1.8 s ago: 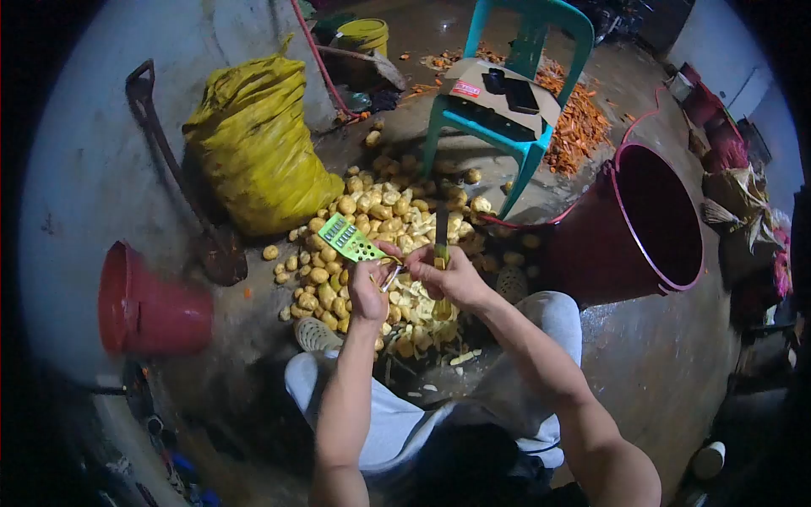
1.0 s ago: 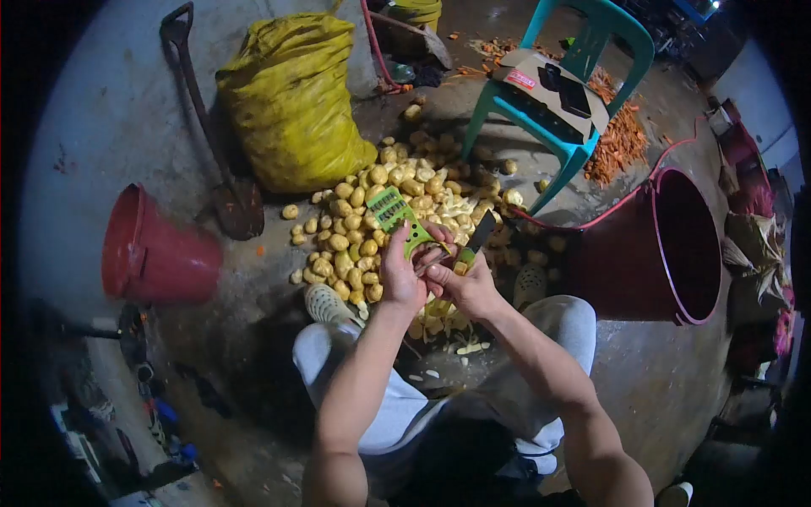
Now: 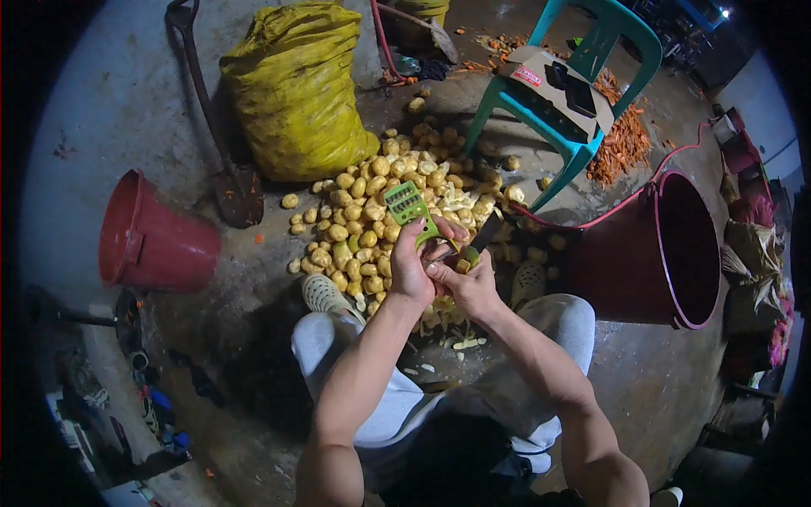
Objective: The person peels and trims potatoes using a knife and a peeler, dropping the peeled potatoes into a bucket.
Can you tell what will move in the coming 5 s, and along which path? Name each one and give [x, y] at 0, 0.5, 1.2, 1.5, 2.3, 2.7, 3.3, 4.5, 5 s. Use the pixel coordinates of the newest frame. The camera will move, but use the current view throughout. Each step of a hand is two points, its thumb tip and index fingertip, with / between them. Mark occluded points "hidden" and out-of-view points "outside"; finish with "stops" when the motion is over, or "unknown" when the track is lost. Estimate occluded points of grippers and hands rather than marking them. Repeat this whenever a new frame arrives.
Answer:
green peeler with grater: [416, 221] [414, 222] [411, 218] [409, 217] [403, 218] [399, 215] [511, 233] stops
knife with yellow-green handle: [474, 250] [475, 246] [477, 247] [476, 248] [473, 248] [481, 229] [528, 218] [520, 211] [518, 211]
large knobbly potato: hidden hidden hidden hidden hidden hidden hidden [347, 269] [382, 224]
left hand: [415, 220]/[442, 236] [410, 213]/[436, 233] [413, 213]/[439, 234] [413, 217]/[443, 236] [405, 215]/[435, 232] [418, 224]/[438, 231] [453, 284]/[438, 250] [340, 266]/[346, 269] [366, 211]/[379, 204]
right hand: [427, 270]/[431, 257] [439, 255]/[432, 252] [435, 262]/[428, 250] [434, 268]/[430, 259] [428, 269]/[426, 258] [446, 253]/[443, 247] [527, 233]/[523, 216] [519, 235]/[525, 216] [515, 237]/[519, 213]

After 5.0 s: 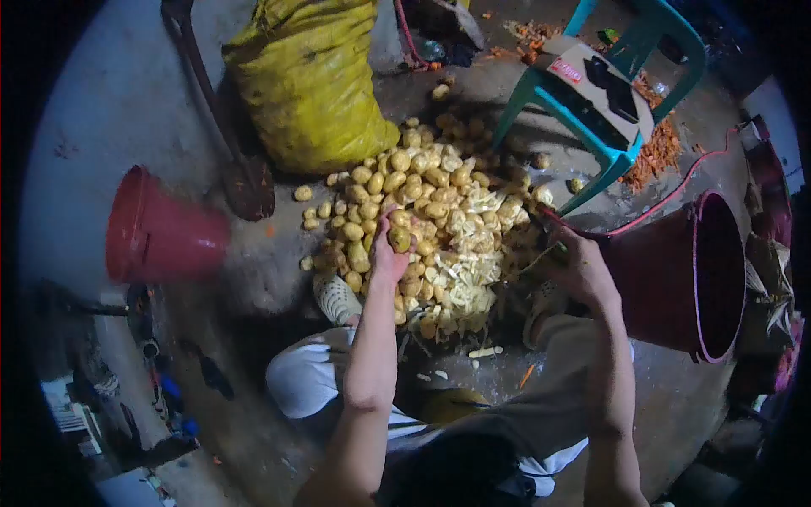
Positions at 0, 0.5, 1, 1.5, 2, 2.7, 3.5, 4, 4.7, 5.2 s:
green peeler with grater: [541, 259] [518, 295] [505, 311] [500, 305] [492, 303] [483, 299] [485, 296] [483, 294] [485, 297] [481, 321]
knife with yellow-green handle: [555, 236] [541, 273] [525, 285] [518, 282] [489, 293] [500, 273] [480, 289] [503, 269] [500, 281] [488, 310]
large knobbly potato: [399, 233] [435, 264] [437, 302] [452, 277] [472, 284] [444, 281] [467, 263] [452, 265] [464, 273] [471, 288]
left hand: [382, 218]/[396, 211] [412, 236]/[456, 228] [402, 289]/[450, 264] [465, 292]/[456, 249] [490, 308]/[463, 264] [464, 302]/[436, 251] [451, 285]/[440, 253] [425, 271]/[443, 251] [477, 315]/[453, 240] [485, 331]/[458, 249]
right hand: [548, 267]/[555, 238] [531, 295]/[541, 261] [520, 309]/[532, 279] [509, 303]/[522, 272] [506, 298]/[505, 277] [492, 296]/[507, 274] [494, 294]/[495, 270] [490, 297]/[507, 270] [483, 303]/[495, 279] [476, 319]/[489, 294]

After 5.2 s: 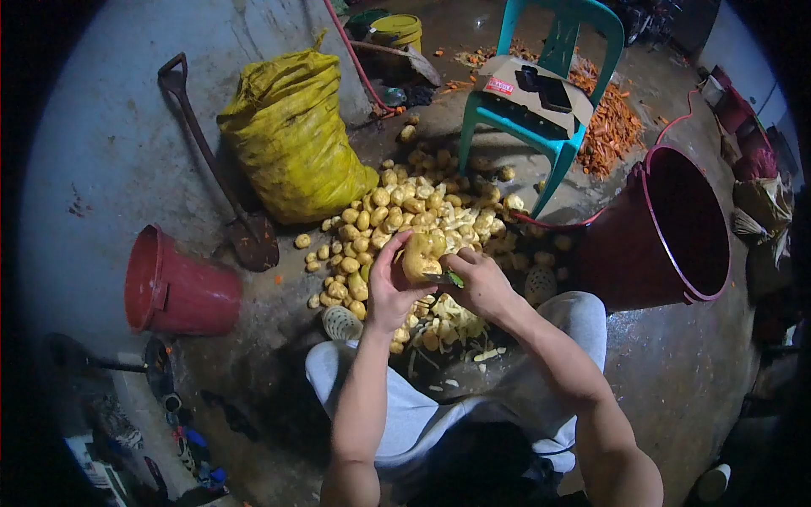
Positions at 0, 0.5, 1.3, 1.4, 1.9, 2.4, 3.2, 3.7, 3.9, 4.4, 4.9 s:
green peeler with grater: [445, 289] [445, 302] [446, 327] [445, 326] [451, 340] [455, 334] [467, 300] [472, 258] [462, 265] [454, 261] [451, 273]
knife with yellow-green handle: [449, 279] [450, 274] [466, 273] [466, 274] [457, 294] [463, 286] [480, 257] [500, 227] [483, 242] [464, 245] [458, 254]
large knobbly potato: [423, 256] [432, 262] [430, 275] [431, 275] [435, 284] [442, 278] [403, 255] [413, 262] [409, 257] [418, 264] [426, 265]
left hand: [440, 286]/[410, 231] [447, 293]/[422, 238] [436, 311]/[424, 244] [438, 312]/[425, 246] [439, 323]/[431, 253] [452, 313]/[437, 245] [432, 281]/[406, 235] [435, 291]/[406, 237] [434, 283]/[405, 239] [441, 291]/[413, 244] [435, 293]/[417, 243]
right hand: [441, 288]/[446, 265] [453, 285]/[447, 264] [448, 327]/[448, 294] [445, 325]/[446, 291] [445, 339]/[439, 306] [456, 332]/[456, 301] [473, 295]/[473, 270] [478, 256]/[490, 225] [473, 264]/[481, 236] [462, 261]/[465, 240] [452, 278]/[462, 257]

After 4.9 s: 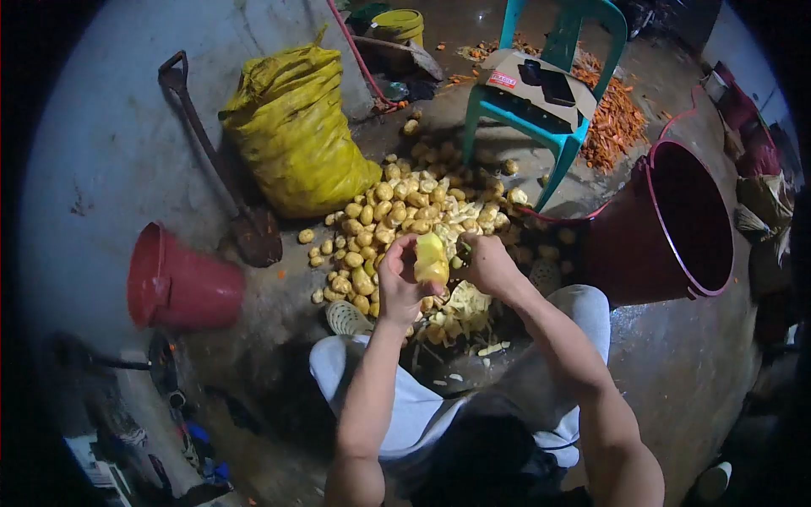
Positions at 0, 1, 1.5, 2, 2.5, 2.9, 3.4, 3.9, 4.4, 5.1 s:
knife with yellow-green handle: [463, 247] [457, 247] [449, 250] [454, 254] [447, 249] [447, 252] [466, 244] [439, 274] [444, 270] [450, 259]
large knobbly potato: [431, 259] [420, 256] [428, 257] [415, 256] [426, 261] [425, 261] [413, 257] [416, 253] [424, 252] [425, 260]
left hand: [441, 286]/[421, 237] [441, 287]/[412, 236] [446, 283]/[412, 237] [433, 273]/[399, 233] [440, 276]/[407, 238] [434, 287]/[411, 236] [411, 293]/[401, 232] [448, 276]/[399, 241] [441, 275]/[406, 235] [436, 283]/[409, 237]
right hand: [457, 271]/[466, 250] [451, 267]/[457, 243] [460, 257]/[458, 243] [447, 277]/[455, 255] [456, 262]/[454, 245] [450, 266]/[451, 243] [460, 261]/[468, 242] [450, 278]/[445, 256] [457, 267]/[454, 251] [445, 275]/[453, 252]

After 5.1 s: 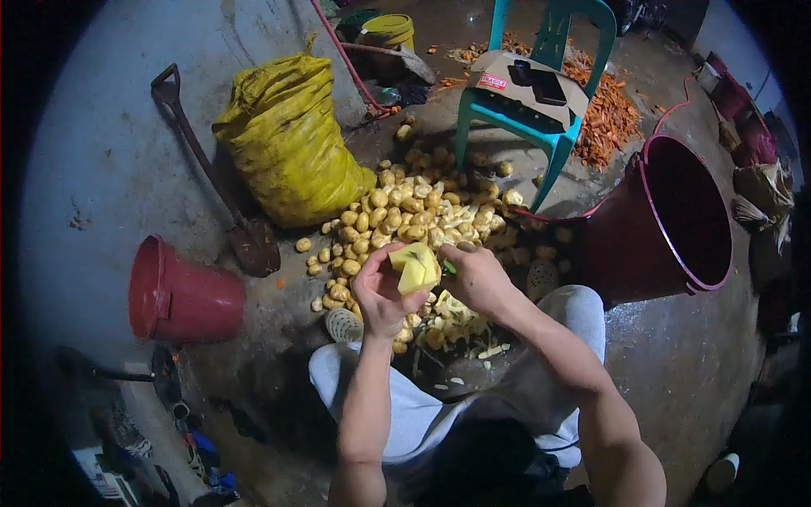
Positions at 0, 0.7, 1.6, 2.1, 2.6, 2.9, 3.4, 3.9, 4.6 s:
knife with yellow-green handle: [442, 265] [433, 281] [447, 258] [435, 282] [447, 260] [442, 273] [443, 262] [441, 274] [440, 262]

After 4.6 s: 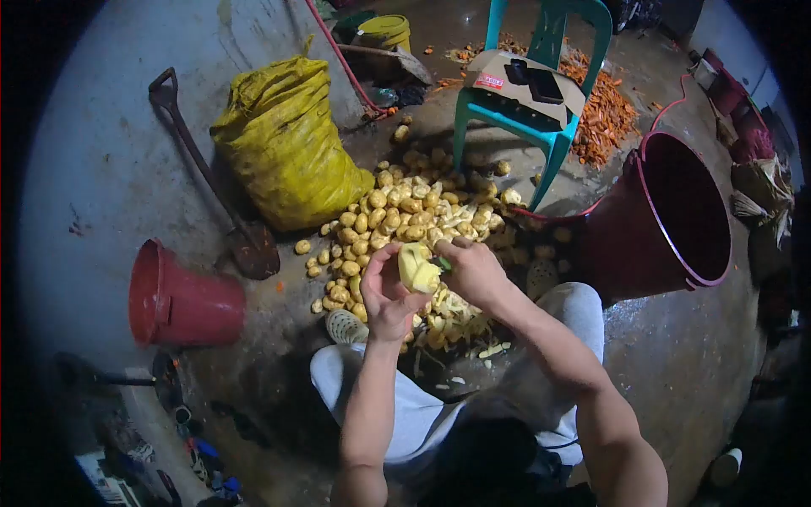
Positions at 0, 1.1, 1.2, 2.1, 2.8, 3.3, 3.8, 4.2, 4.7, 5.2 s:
green peeler with grater: hidden hidden hidden hidden [449, 248] [452, 254] [455, 242] [466, 225] [445, 258] [446, 233]
knife with yellow-green handle: [440, 261] [436, 262] [435, 261] [435, 276] [467, 231] [486, 215] [501, 204] [508, 194] [492, 214] [492, 203]
large knobbly potato: [417, 267] [411, 263] [407, 263] [409, 260] [398, 259] [425, 271] [425, 279] [424, 282] [424, 274] [433, 315]
left hand: [428, 297]/[398, 246] [429, 285]/[393, 242] [425, 285]/[391, 241] [422, 286]/[393, 241] [385, 279]/[393, 243] [431, 296]/[422, 250] [423, 304]/[422, 251] [413, 305]/[418, 253] [416, 301]/[410, 247] [401, 263]/[429, 247]
right hand: [440, 276]/[439, 254] [438, 275]/[439, 254] [437, 275]/[441, 253] [439, 276]/[439, 258] [447, 261]/[458, 230] [452, 260]/[459, 223] [459, 249]/[472, 208] [465, 235]/[478, 202] [449, 263]/[459, 223] [453, 235]/[466, 203]

